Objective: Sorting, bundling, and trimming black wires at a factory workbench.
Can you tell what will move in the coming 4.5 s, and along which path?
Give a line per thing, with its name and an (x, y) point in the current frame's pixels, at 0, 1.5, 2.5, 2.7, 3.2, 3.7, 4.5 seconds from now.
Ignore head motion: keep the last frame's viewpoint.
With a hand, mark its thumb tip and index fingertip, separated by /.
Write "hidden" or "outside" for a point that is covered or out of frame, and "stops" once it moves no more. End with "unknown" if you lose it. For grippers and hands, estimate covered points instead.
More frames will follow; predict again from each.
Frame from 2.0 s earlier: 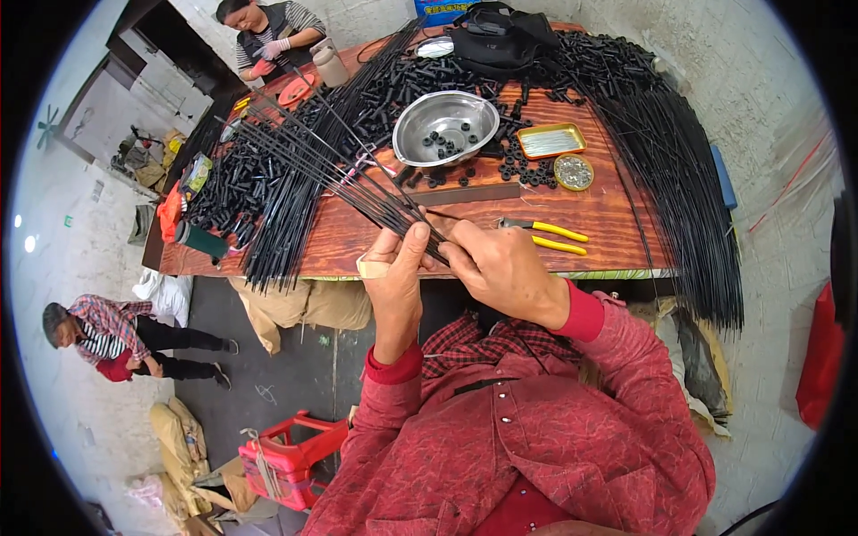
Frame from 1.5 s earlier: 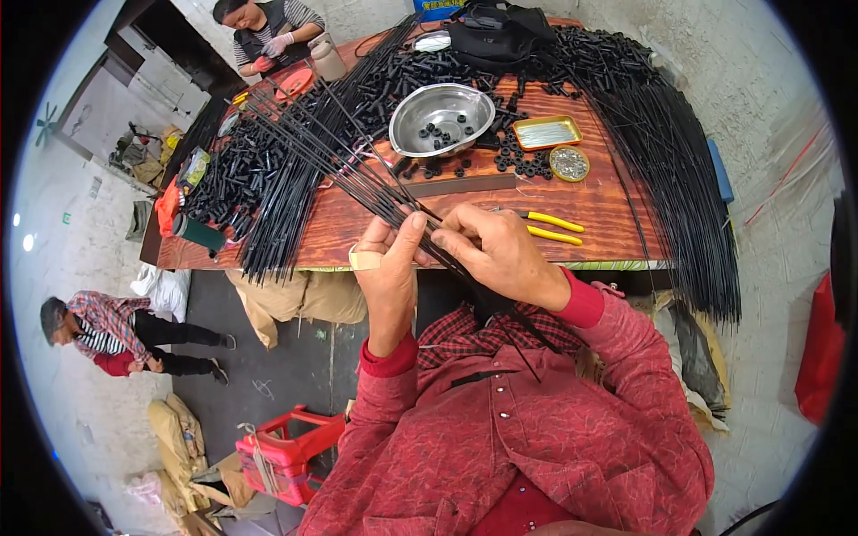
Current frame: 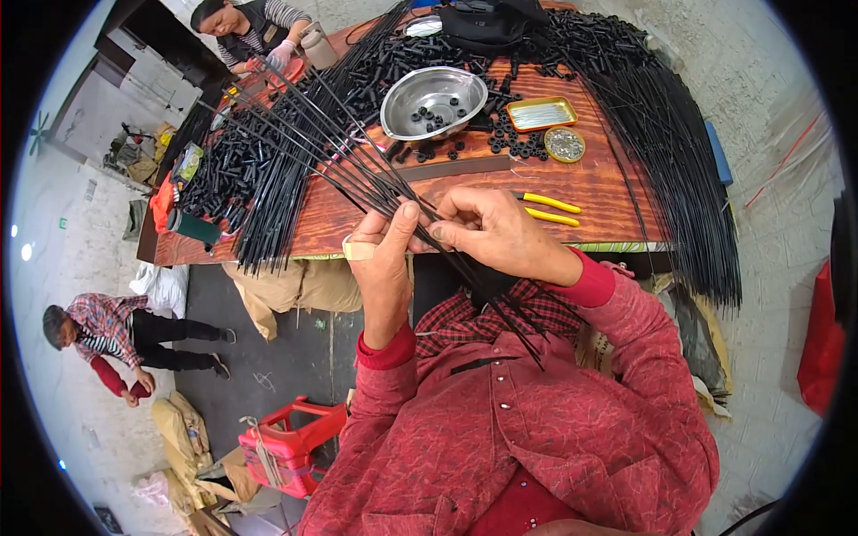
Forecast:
bundle of black wire ribs: (409, 214) (419, 207) (456, 232) (459, 235) (467, 244) (473, 256) (468, 259)
left hand: (407, 205)/(412, 200) (429, 206)/(438, 197) (465, 251)/(452, 154) (440, 194)/(450, 160) (457, 217)/(468, 181) (473, 229)/(495, 195) (470, 231)/(485, 212)
right hand: (439, 230)/(452, 231) (447, 222)/(447, 223) (481, 234)/(470, 271) (484, 236)/(473, 271) (485, 242)/(478, 265) (486, 266)/(481, 287) (492, 246)/(479, 281)

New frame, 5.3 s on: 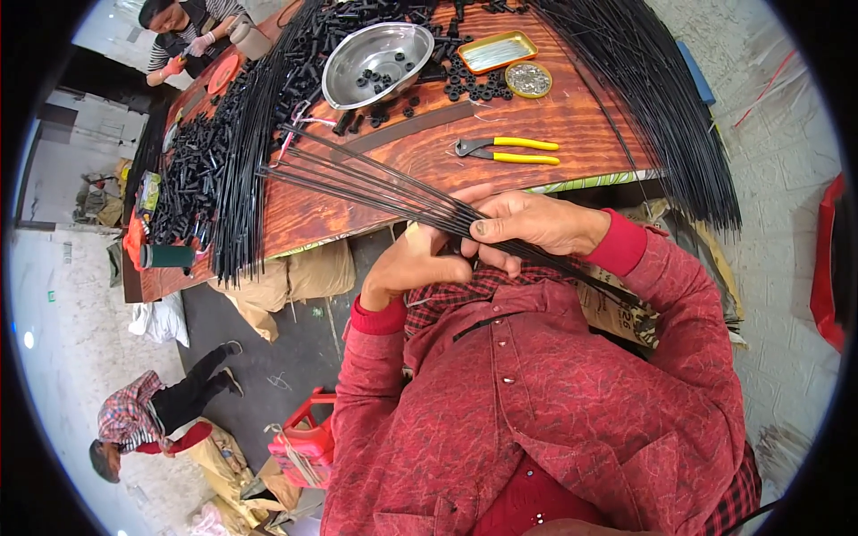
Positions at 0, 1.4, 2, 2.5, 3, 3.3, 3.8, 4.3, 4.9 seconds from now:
bundle of black wire ribs: (449, 218) (445, 231) (448, 237) (423, 191) (421, 156) (368, 192) (399, 205) (405, 203) (375, 212)
left hand: (478, 250)/(483, 192) (277, 162)/(320, 128) (237, 159)/(295, 108) (443, 216)/(447, 221) (398, 192)/(408, 167) (361, 141)/(374, 125) (379, 147)/(386, 125) (371, 142)/(385, 121) (362, 147)/(376, 125)
right hand: (473, 227)/(471, 254) (486, 240)/(489, 267) (479, 248)/(486, 273) (424, 186)/(430, 225) (414, 159)/(418, 213) (378, 206)/(394, 226) (420, 225)/(427, 234) (435, 234)/(439, 249) (409, 236)/(409, 231)

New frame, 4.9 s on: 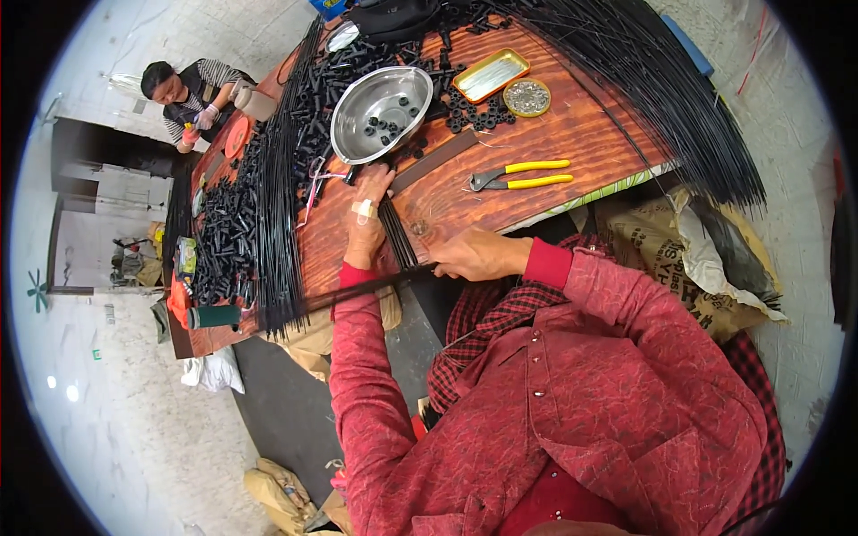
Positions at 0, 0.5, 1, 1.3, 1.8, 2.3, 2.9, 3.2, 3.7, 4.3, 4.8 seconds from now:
bundle of black wire ribs: (405, 257) (433, 266) (446, 258) (459, 248) (453, 240) (448, 240) (428, 245) (422, 233) (422, 213) (435, 222) (434, 223)
left hand: (382, 196)/(391, 172) (385, 204)/(398, 167) (428, 269)/(443, 216) (471, 277)/(474, 215) (471, 252)/(471, 209) (471, 251)/(469, 207) (467, 250)/(454, 196) (446, 276)/(416, 207) (423, 253)/(421, 229) (414, 248)/(414, 230) (415, 248)/(417, 229)
right hand: (440, 277)/(440, 272) (457, 283)/(456, 281) (468, 272)/(466, 271) (476, 266)/(473, 266) (472, 256)/(462, 238) (484, 275)/(472, 239) (437, 267)/(425, 251) (435, 261)/(422, 239) (435, 267)/(418, 241) (496, 125)/(493, 121) (482, 80)/(481, 76)

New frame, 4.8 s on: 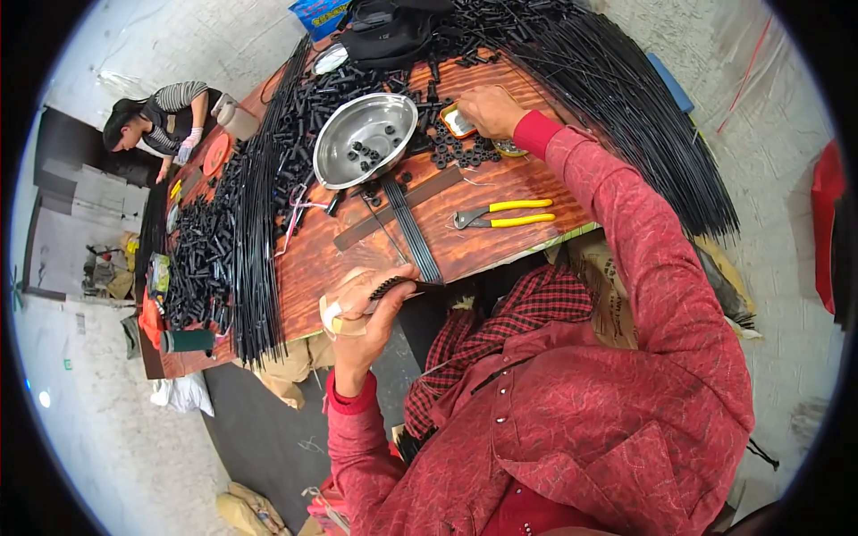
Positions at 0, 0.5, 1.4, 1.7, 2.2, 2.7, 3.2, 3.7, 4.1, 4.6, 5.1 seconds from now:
bundle of black wire ribs: (424, 263) (416, 270) (411, 272) (411, 272) (410, 272) (408, 275) (383, 205) (400, 213) (394, 210) (427, 263) (428, 262)
thin silver wire pin: hidden (411, 188) (420, 257) (418, 260) hidden hidden hidden hidden hidden (452, 295) (458, 313)
left hand: (404, 287)/(406, 269) (408, 275)/(408, 254) (418, 273)/(410, 255) (419, 274)/(412, 256) (424, 280)/(418, 264) (428, 282)/(422, 265) (434, 272)/(426, 261) (442, 281)/(446, 263) (438, 264)/(444, 235) (456, 285)/(431, 234) (449, 269)/(425, 225)
right hand: (469, 114)/(468, 110) (436, 177)/(429, 176) (429, 254)/(420, 247) (429, 252)/(419, 245) (426, 269)/(419, 255) (430, 282)/(424, 258) (404, 279)/(403, 261) (385, 311)/(386, 292) (381, 326)/(376, 315) (398, 214)/(381, 210) (396, 143)/(399, 161)

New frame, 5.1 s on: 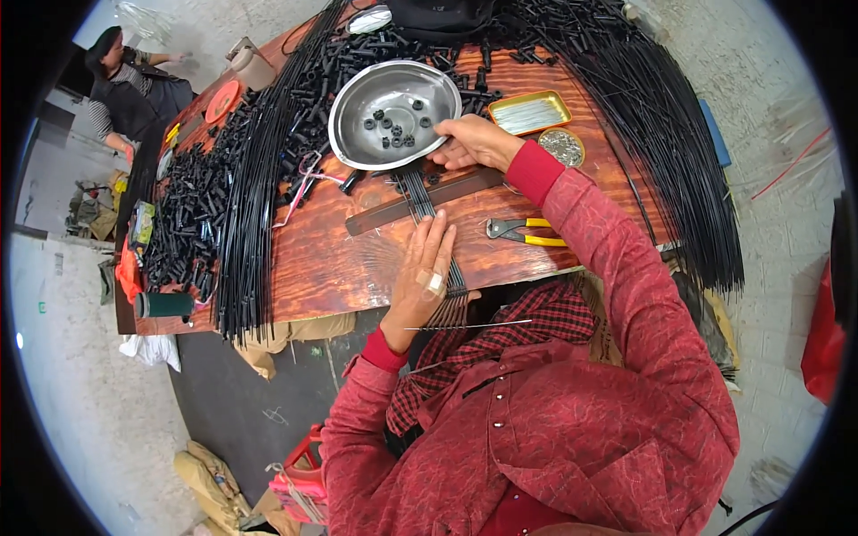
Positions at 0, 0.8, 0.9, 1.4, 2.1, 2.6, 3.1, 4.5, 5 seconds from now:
bundle of black wire ribs: (449, 265) (451, 263) (449, 266) (448, 263) (448, 267) (451, 275) (451, 276) (451, 269) (460, 314)
steel bowl: (394, 115) (410, 78) stops
thin silver wire pin: (472, 326) (477, 314) (466, 323) (466, 340) (482, 351) (494, 363) (497, 364) (497, 358) (490, 436)
thin silver wire pin: hidden hidden hidden hidden (435, 144) (415, 163) (413, 161) (410, 164) hidden
left hand: (468, 276)/(453, 226) (479, 293)/(459, 226) (477, 294)/(457, 228) (467, 283)/(450, 226) (469, 286)/(451, 226) (469, 286)/(454, 228) (460, 280)/(454, 229) (444, 276)/(455, 228) (483, 316)/(460, 261)
right hand: (432, 127)/(430, 146) (429, 169)/(429, 170) (439, 163)/(436, 163) (518, 118)/(519, 114) (462, 144)/(456, 139) (446, 162)/(425, 158) (442, 162)/(427, 160) (430, 150)/(416, 147) (529, 117)/(524, 112)

